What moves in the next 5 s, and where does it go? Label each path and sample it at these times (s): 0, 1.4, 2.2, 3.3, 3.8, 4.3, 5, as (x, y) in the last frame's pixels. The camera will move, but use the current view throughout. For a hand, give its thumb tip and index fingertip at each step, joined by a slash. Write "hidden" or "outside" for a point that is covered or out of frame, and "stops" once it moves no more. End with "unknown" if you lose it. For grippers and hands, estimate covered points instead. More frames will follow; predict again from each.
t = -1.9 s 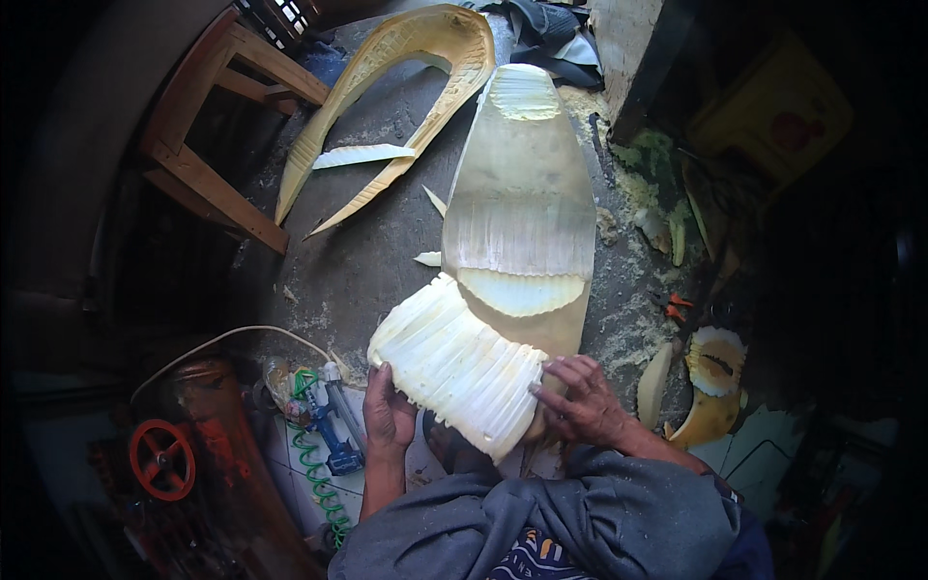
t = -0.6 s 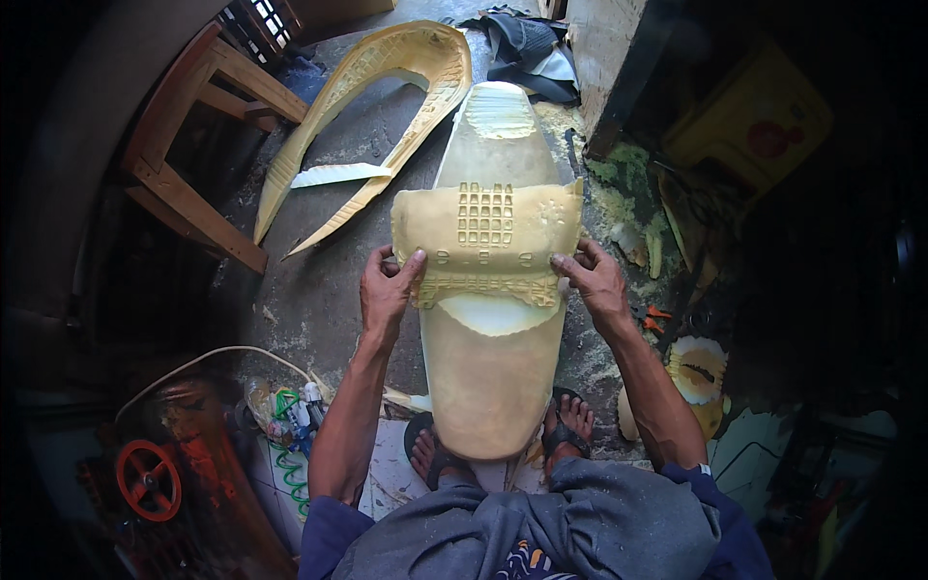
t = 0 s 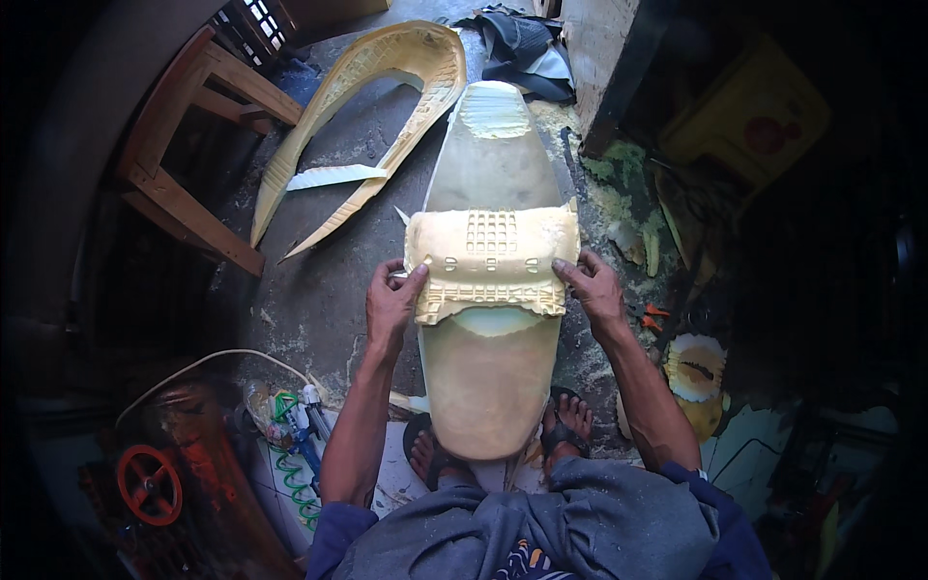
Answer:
left hand: (425, 266)/(405, 261) (424, 278)/(404, 277) (423, 277)/(397, 277) (449, 245)/(434, 228) (478, 269)/(478, 242) (481, 266)/(480, 235) (466, 262)/(453, 231)
right hand: (557, 260)/(560, 254) (554, 277)/(562, 277) (548, 276)/(571, 268) (508, 269)/(524, 228) (488, 290)/(495, 246) (494, 282)/(500, 240) (499, 237)/(514, 196)

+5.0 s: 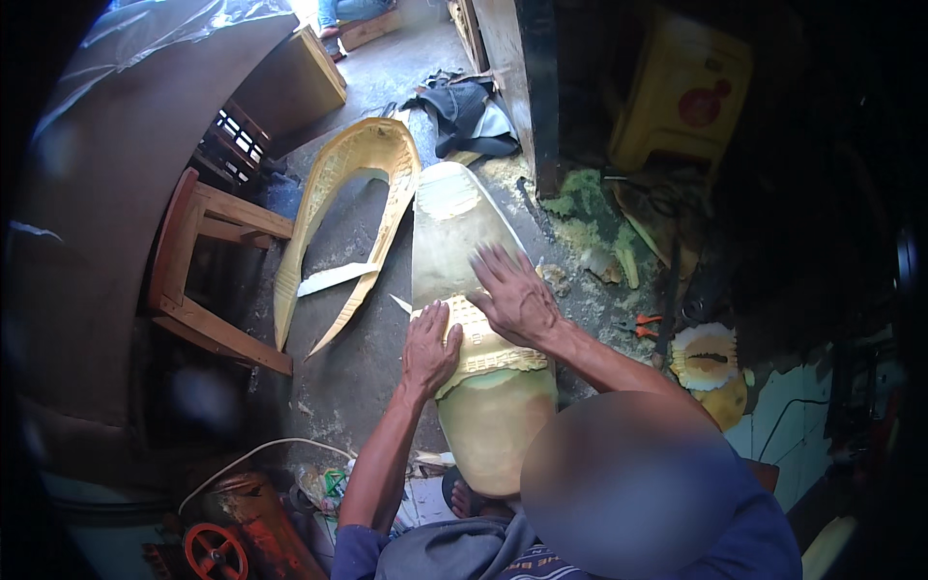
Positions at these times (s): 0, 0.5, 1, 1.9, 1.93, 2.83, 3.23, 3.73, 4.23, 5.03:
yellow foam pad with grid pattern: (478, 336) (474, 352) (487, 350) (518, 330) (517, 330) (498, 310) stops
foam motorcycle seat: (481, 331) (481, 331) (486, 346) (514, 309) (514, 310) (497, 306) (492, 311) stops
crumpled plastic glue bottle: (324, 488) (324, 488) (324, 488) (324, 488) (324, 488) (305, 488) (260, 465) (289, 418) (304, 416) (534, 316)
left hand: (458, 328)/(442, 304) (458, 353)/(444, 323) (460, 367)/(448, 343) (533, 390)/(513, 357) (517, 384)/(499, 355) (309, 494)/(289, 497) (241, 468)/(263, 464) (245, 416)/(286, 419) (259, 417)/(296, 411) (552, 327)/(528, 303)
right hand: (473, 302)/(479, 263) (472, 348)/(470, 315) (535, 344)/(557, 318) (588, 265)/(596, 239) (602, 270)/(610, 242) (668, 316)/(680, 299) (553, 346)/(548, 314) (421, 485)/(402, 414) (424, 492)/(393, 433) (570, 258)/(545, 234)

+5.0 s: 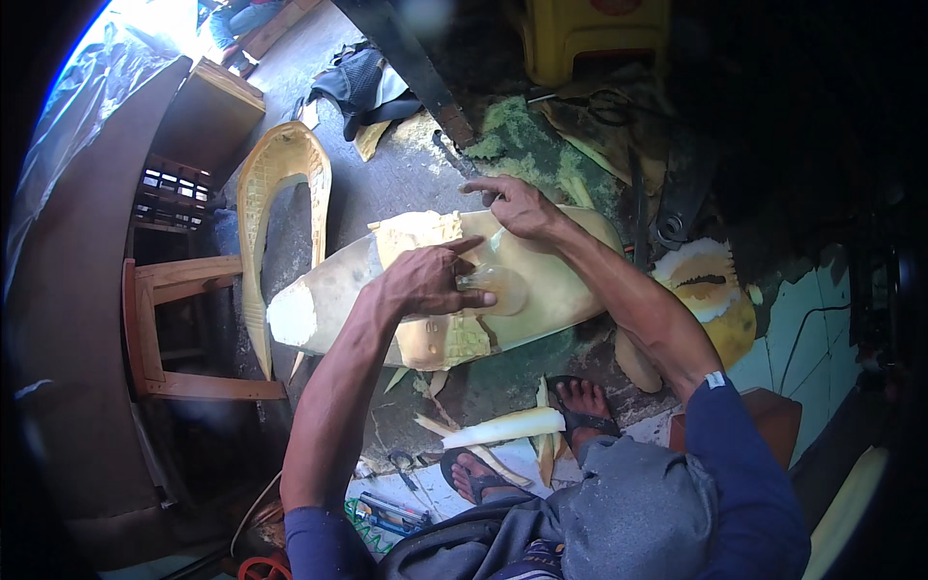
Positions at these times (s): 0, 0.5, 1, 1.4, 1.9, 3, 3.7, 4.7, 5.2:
crumpled plastic glue bottle: (471, 290) (421, 263) (407, 260) (405, 259) (404, 263) (249, 360) (326, 368) (423, 379) (422, 373)
left hand: (488, 301)/(464, 275) (432, 283)/(422, 262) (406, 249)/(406, 253) (408, 239)/(406, 251) (414, 242)/(410, 248) (218, 339)/(248, 346) (334, 332)/(365, 342) (417, 364)/(417, 373) (403, 359)/(413, 369)
right hand: (498, 212)/(464, 191) (463, 231)/(439, 221) (461, 227)/(436, 221) (479, 258)/(457, 265) (484, 246)/(457, 254) (387, 416)/(354, 347) (446, 342)/(404, 285) (496, 360)/(472, 342) (487, 380)/(472, 362)

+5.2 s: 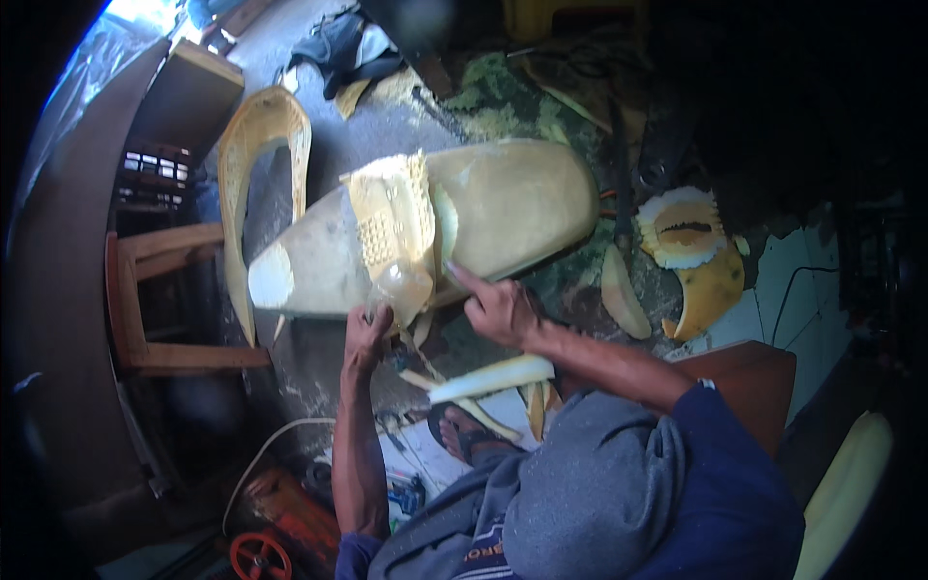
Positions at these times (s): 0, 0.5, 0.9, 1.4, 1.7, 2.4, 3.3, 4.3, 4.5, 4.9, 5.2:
foam motorcycle seat: (425, 235) (425, 235) (425, 235) (425, 235) (425, 235) (425, 235) (425, 235) (425, 235) (425, 235) (421, 227) (438, 211)
crumpled plastic glue bottle: (402, 309) (400, 305) (405, 308) (267, 332) (269, 331) (356, 324) (416, 304) (339, 337) (324, 356) (331, 373) (327, 398)
left hand: (384, 304)/(395, 318) (388, 306)/(402, 314) (390, 305)/(410, 320) (228, 323)/(269, 324) (230, 325)/(269, 325) (326, 303)/(379, 298) (402, 288)/(435, 291) (301, 319)/(341, 307) (292, 340)/(331, 332) (314, 367)/(344, 351) (313, 399)/(332, 377)
right hand: (471, 327)/(455, 309) (479, 324)/(462, 307) (484, 318)/(466, 305) (408, 375)/(373, 324) (402, 388)/(366, 338) (481, 220)/(454, 210) (484, 284)/(458, 261) (500, 359)/(480, 352) (498, 334)/(490, 316) (519, 268)/(510, 270) (548, 197)/(546, 212)

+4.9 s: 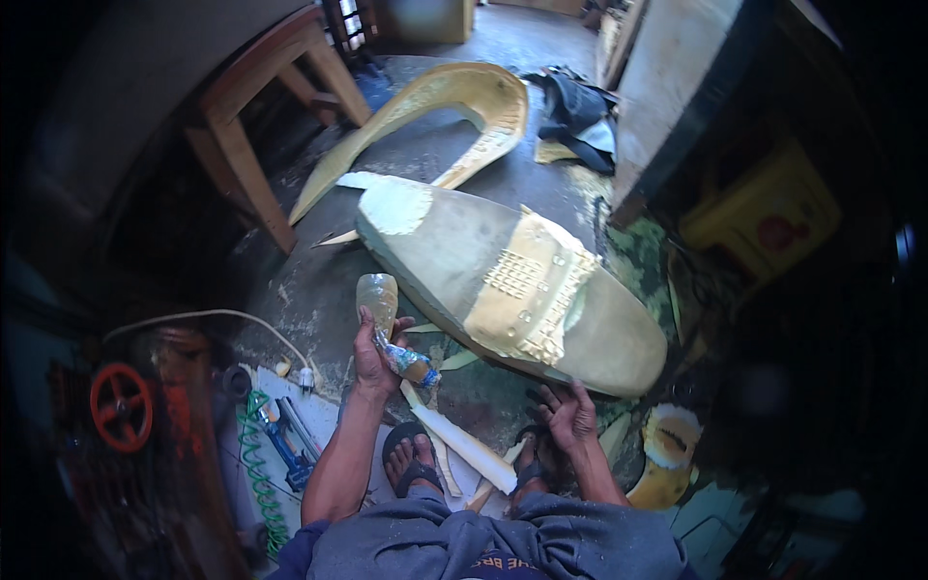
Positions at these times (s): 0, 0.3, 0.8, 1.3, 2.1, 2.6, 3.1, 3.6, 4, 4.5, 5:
foam motorcycle seat: (510, 287) (530, 288) (545, 286) (548, 287) (545, 281) (545, 284) (547, 293) (547, 296) (546, 298) (547, 293) (548, 289)
crumpled plastic glue bottle: (386, 331) (345, 341) (316, 351) (281, 379) (288, 373) (294, 368) stops
long knife: hidden hidden hidden (657, 398) (708, 419) (543, 295) (528, 298) (524, 295) (521, 311) (519, 316) (515, 320)
left hand: (356, 307)/(391, 320) (316, 325)/(348, 324) (281, 352)/(304, 341) (277, 369)/(297, 371) (455, 288)/(451, 251) (450, 280)/(445, 247) (446, 285)/(443, 248) unknown
right hand: (572, 381)/(555, 375) (625, 353)/(611, 360) (649, 341)/(657, 339) (641, 406)/(672, 400) (640, 454)/(654, 433) (539, 366)/(528, 373) (525, 371)/(521, 380) (524, 372)/(519, 379) (523, 374)/(517, 383) (520, 375)/(513, 386) (518, 372)/(508, 384)

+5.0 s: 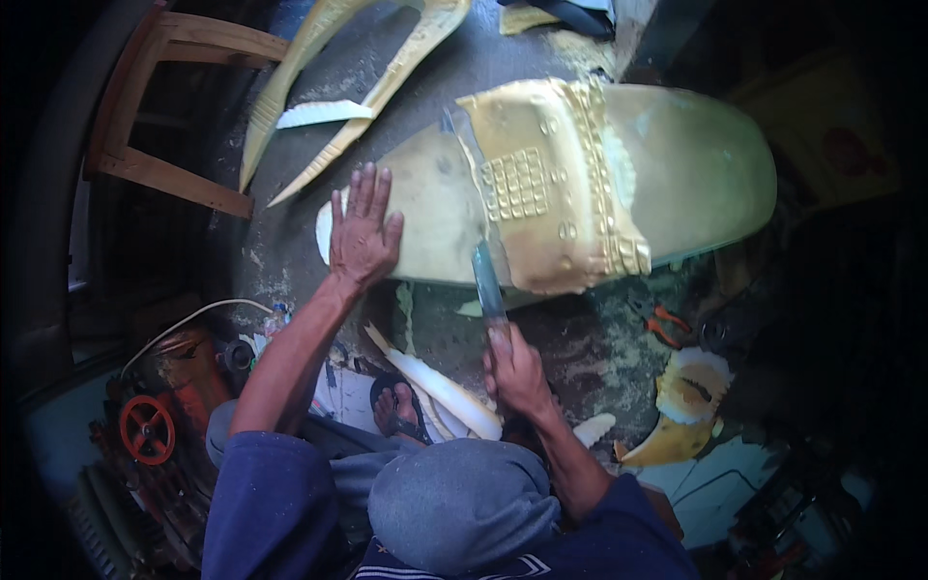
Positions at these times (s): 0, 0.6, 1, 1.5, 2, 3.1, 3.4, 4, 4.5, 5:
foam motorcycle seat: (548, 188) (546, 184) (545, 181) (539, 171) (538, 174) (527, 177) (530, 170) (523, 173) (516, 172) (525, 169)
long knife: (481, 254) (469, 247) (451, 221) (438, 218) (428, 219) (403, 210) (407, 219) (408, 235) (394, 223) (367, 209)
right hand: (490, 321)/(484, 329) (478, 316)/(477, 324) (470, 312)/(468, 316) (465, 314)/(461, 317) (454, 310)/(451, 316) (434, 301)/(435, 307) (432, 298)/(432, 307) (425, 295)/(427, 304) (421, 297)/(420, 307) (403, 284)/(404, 302)

